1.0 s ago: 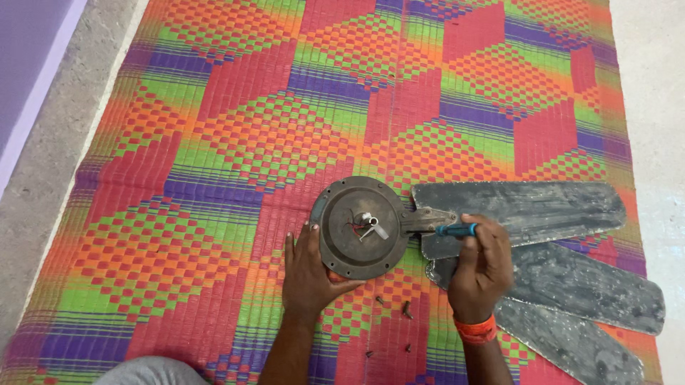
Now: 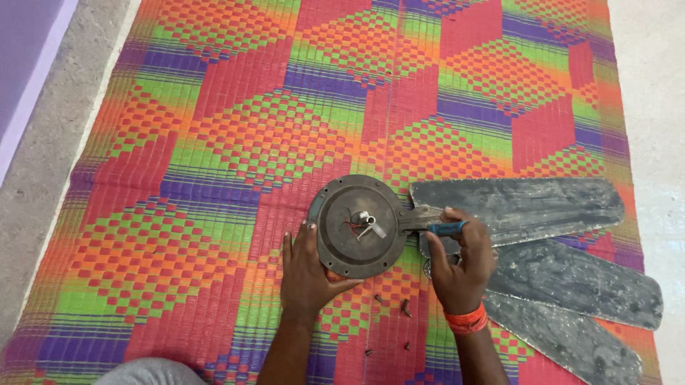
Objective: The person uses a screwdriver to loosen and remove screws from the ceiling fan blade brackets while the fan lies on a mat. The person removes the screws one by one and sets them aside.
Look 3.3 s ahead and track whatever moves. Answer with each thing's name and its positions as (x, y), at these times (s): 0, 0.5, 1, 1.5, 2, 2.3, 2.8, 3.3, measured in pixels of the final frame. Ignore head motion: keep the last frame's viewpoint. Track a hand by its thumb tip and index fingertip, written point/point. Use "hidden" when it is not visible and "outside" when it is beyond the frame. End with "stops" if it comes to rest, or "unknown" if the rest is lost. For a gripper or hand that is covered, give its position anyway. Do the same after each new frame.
blue-handled screwdriver: (439, 228) (440, 228) (445, 229) (422, 233) (417, 232) (424, 232) (417, 282) (442, 239)
small dark screw: (406, 232) (408, 230) (406, 231) hidden hidden hidden hidden (408, 304)
right hand: (430, 233)/(458, 215) (431, 229)/(455, 221) (439, 229)/(467, 220) (410, 234)/(429, 212) (404, 231)/(416, 225) (413, 228)/(422, 221) (415, 299)/(412, 289) (431, 246)/(437, 253)

